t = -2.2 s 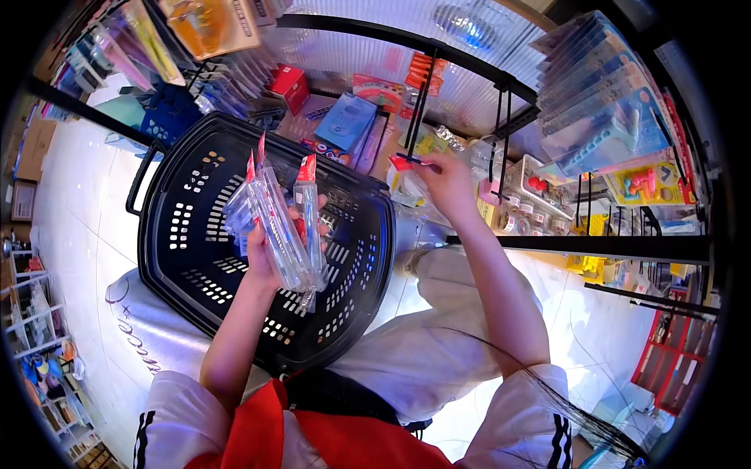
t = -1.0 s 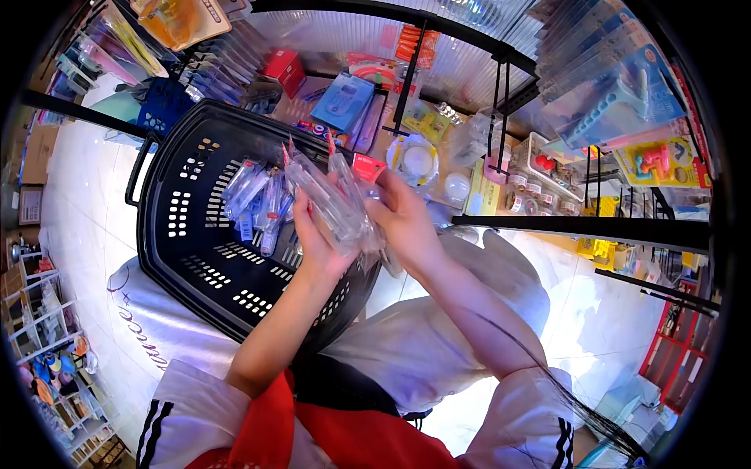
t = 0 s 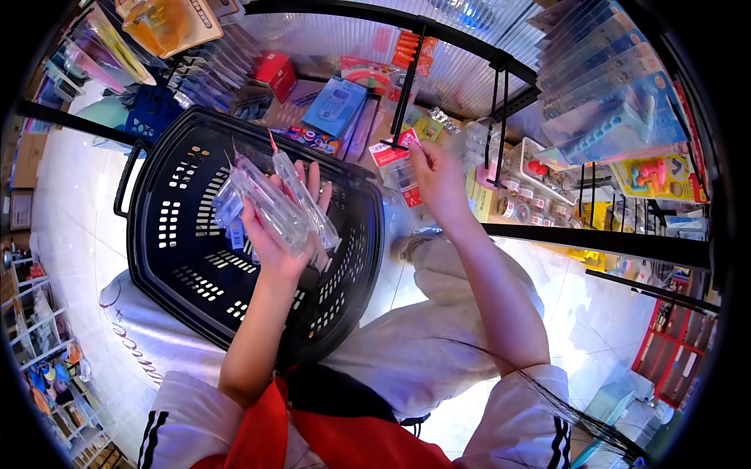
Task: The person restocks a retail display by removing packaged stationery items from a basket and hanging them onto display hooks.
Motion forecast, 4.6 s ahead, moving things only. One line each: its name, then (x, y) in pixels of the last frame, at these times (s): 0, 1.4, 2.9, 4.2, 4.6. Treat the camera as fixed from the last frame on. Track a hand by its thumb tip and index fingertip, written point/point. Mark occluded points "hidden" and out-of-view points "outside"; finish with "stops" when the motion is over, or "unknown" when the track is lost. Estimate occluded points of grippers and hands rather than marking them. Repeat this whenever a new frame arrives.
clear compass pack with red header: (400, 170) (391, 88) (391, 88) hidden hidden
clear compass pack with red header: (303, 196) (352, 195) (397, 139) (395, 104) (395, 104)
clear compass pack with red header: (265, 209) (308, 209) (323, 197) (347, 200) (269, 185)
clear compass pack with red header: (277, 200) (318, 183) (335, 175) (389, 221) (265, 205)
left hand: (244, 194)/(274, 175) (307, 220)/(336, 203) (323, 194)/(345, 182) (372, 199)/(369, 187) (253, 171)/(263, 166)
right hand: (411, 149)/(414, 153) (412, 155)/(397, 158) (411, 113)/(407, 121) (380, 184)/(376, 187) (335, 213)/(338, 214)

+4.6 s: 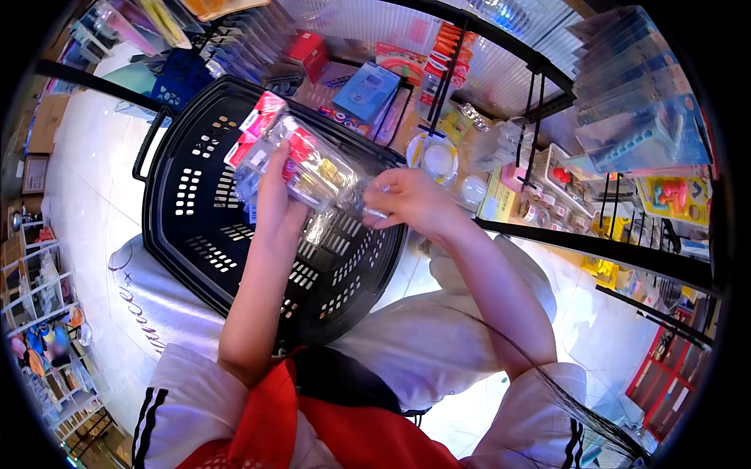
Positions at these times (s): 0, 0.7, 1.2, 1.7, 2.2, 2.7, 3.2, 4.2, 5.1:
clear compass pack with red header: (299, 158) (297, 143) (308, 151) (363, 114) (360, 103) (338, 123) (341, 131) (384, 173) (436, 154)
clear compass pack with red header: (293, 178) (282, 185) (283, 186) (265, 171) (306, 190) (303, 188) (305, 182) (333, 208) (396, 115)
left hand: (285, 143)/(295, 139) (277, 154)/(282, 145) (287, 153)/(290, 143) (293, 158)/(291, 148) (325, 175)/(329, 174) (333, 183)/(335, 173) (338, 186)/(330, 172) (362, 213)/(360, 201) (414, 114)/(411, 111)
right hand: (366, 192)/(368, 194) (390, 160)/(397, 147) (350, 175)/(341, 170) (355, 176)/(353, 164) (359, 158)/(350, 154) (349, 180)/(344, 170) (350, 188)/(363, 187) (389, 180)/(385, 157) (436, 127)/(440, 141)

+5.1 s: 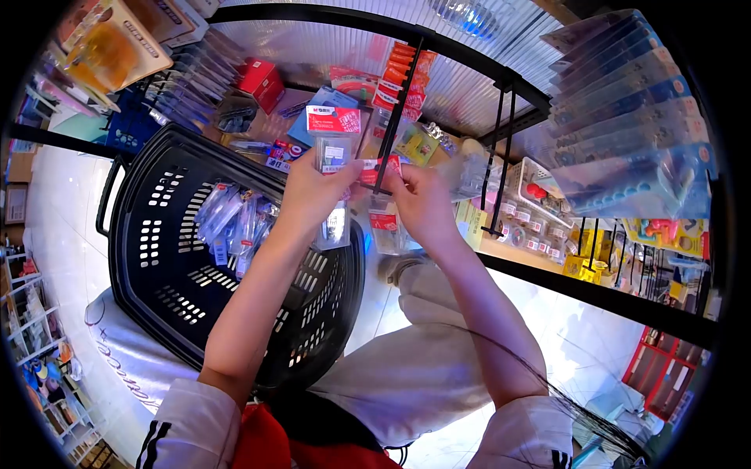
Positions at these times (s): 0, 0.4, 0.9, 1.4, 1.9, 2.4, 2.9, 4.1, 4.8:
clear compass pack with red header: (385, 209) (390, 138) (377, 143) hidden hidden hidden hidden hidden hidden
clear compass pack with red header: (333, 174) (335, 161) (386, 242) (379, 201) (374, 201) (382, 148) (388, 152) (388, 152) hidden
clear plastic pack with white label: hidden hidden hidden hidden hidden hidden (478, 184) (393, 220) (379, 207)
clear plastic pack with white label: hidden hidden hidden hidden hidden hidden (484, 180) (308, 256) (325, 213)
clear plastic pack with white label: hidden hidden hidden hidden hidden hidden (487, 173) (297, 253) (321, 210)
left hand: (359, 163)/(356, 157) (334, 133)/(346, 131) (395, 231)/(396, 219) (356, 163)/(358, 159) (361, 162)/(362, 162) (375, 116)/(376, 115) (340, 208)/(341, 189) (320, 253)/(315, 207) (347, 216)/(353, 176)
right hand: (386, 174)/(392, 187) (404, 129)/(398, 142) (418, 200)/(407, 196) (387, 171)/(389, 168) (386, 171)/(390, 164) (401, 170)/(422, 157) (462, 189)/(501, 156) (388, 196)/(384, 196) (393, 172)/(384, 174)

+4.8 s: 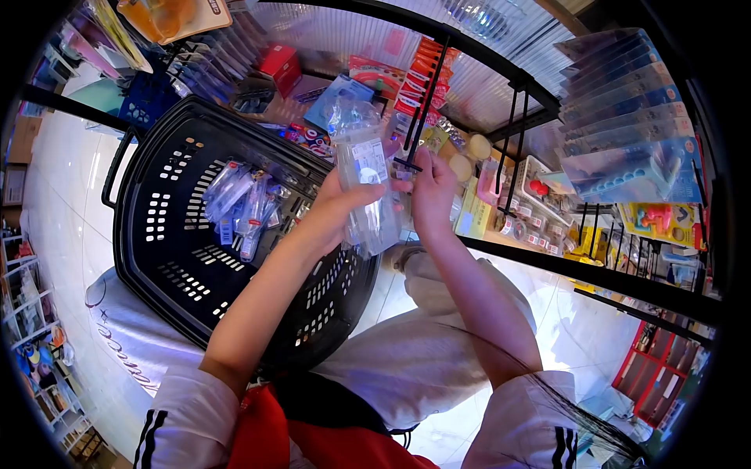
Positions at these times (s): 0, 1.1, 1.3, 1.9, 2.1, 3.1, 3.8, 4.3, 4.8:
clear plastic pack with white label: (405, 185) (407, 148) (409, 137) (409, 137) (409, 137) (409, 137) hidden hidden hidden
clear plastic pack with white label: (366, 182) (378, 175) (383, 194) (414, 202) (412, 193) (403, 148) hidden hidden hidden
clear plastic pack with white label: (357, 182) (361, 175) (346, 183) (365, 155) (361, 147) (378, 216) (405, 173) stops
left hand: (385, 187)/(386, 153) (378, 162)/(386, 155) (362, 171)/(374, 168) (395, 166)/(382, 146) (391, 155)/(379, 137) (366, 211)/(373, 194) (389, 148)/(389, 144) (394, 137)/(397, 135) (395, 129)/(395, 127)
right hand: (418, 155)/(409, 156) (423, 131)/(417, 131) (416, 171)/(410, 168) (415, 171)/(414, 168) (415, 158)/(413, 155) (398, 195)/(387, 193) (416, 157)/(420, 156) (419, 149)/(420, 146) (423, 144)/(425, 143)

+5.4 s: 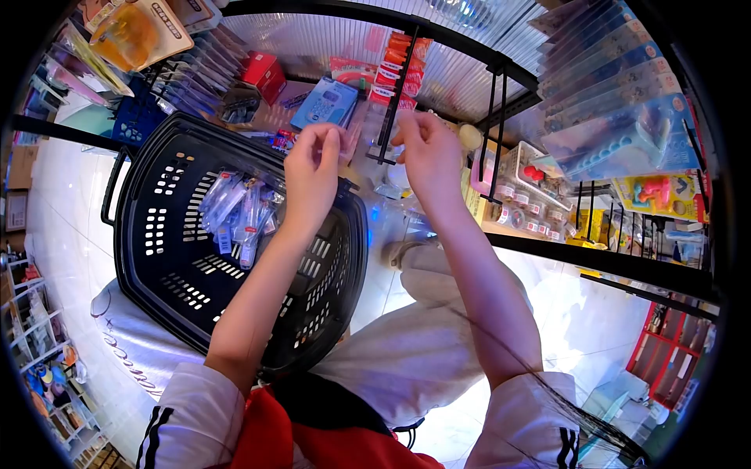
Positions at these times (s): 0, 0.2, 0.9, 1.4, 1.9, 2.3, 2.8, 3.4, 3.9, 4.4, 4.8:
clear plastic pack with white label: (383, 135) (376, 125) (368, 118) hidden hidden hidden hidden hidden hidden hidden hidden
black metal display hook: (399, 94) (399, 94) (402, 86) (402, 88) (400, 68) (303, 51) (224, 77) (213, 73) stops
black metal display hook: hidden hidden hidden hidden hidden hidden (262, 113) (349, 125) (365, 124) (408, 81) (405, 65)
left hand: (338, 134)/(345, 134) (357, 156)/(365, 155) (380, 172)/(373, 144) (386, 130)/(408, 128) (383, 121)/(402, 120) (274, 95)/(295, 90) (192, 102)/(211, 93) (202, 222)/(225, 220) (243, 255)/(263, 253) (273, 279)/(292, 274) (277, 293)/(293, 288)
right hand: (400, 118)/(404, 124) (388, 95)/(389, 92) (396, 85)/(388, 81) (408, 33)/(419, 26) (409, 14)/(413, 8) (319, 1)/outside outside (348, 143)/(361, 133) (352, 143)/(355, 126) (403, 80)/(402, 71) (387, 89)/(395, 81)

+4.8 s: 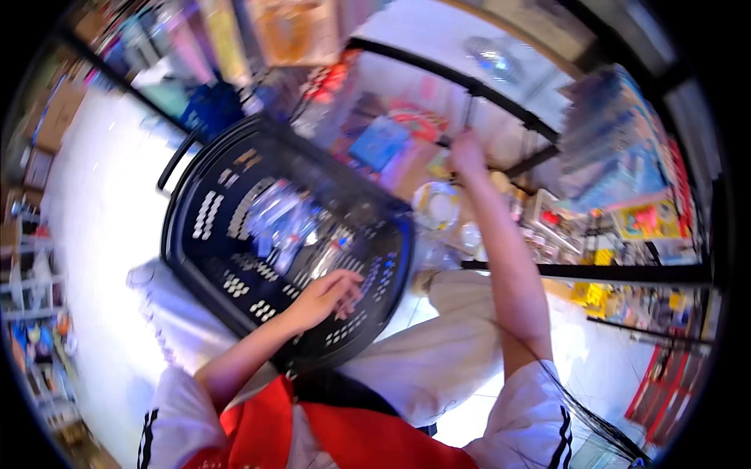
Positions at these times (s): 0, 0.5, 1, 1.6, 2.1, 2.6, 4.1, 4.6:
black metal display hook: (465, 117) (456, 129) stops
clear pack with yellow cartoon header: hidden (268, 202) (274, 204) (276, 215) (265, 210) (276, 217) (328, 267) (328, 267)
clear pack with red logo label: hidden hidden (286, 209) (299, 234) (331, 211) (313, 223) (210, 172) (217, 176)
clear pack with pale blue case: hidden hidden (281, 206) (289, 230) (290, 218) (293, 223) (204, 179) (216, 182)
left hand: (348, 282)/(360, 281) (274, 220)/(266, 200) (272, 222)/(269, 200) (254, 237)/(280, 227) (268, 232)/(286, 228) (281, 241)/(296, 235) (212, 179)/(217, 157) (204, 198)/(209, 171)
right hand: (448, 134)/(453, 128) (460, 123)/(451, 137) (482, 151)/(472, 156) (365, 218)/(374, 196) (338, 212)/(330, 202) (320, 211)/(310, 208) (334, 248)/(336, 247) (304, 247)/(299, 236)

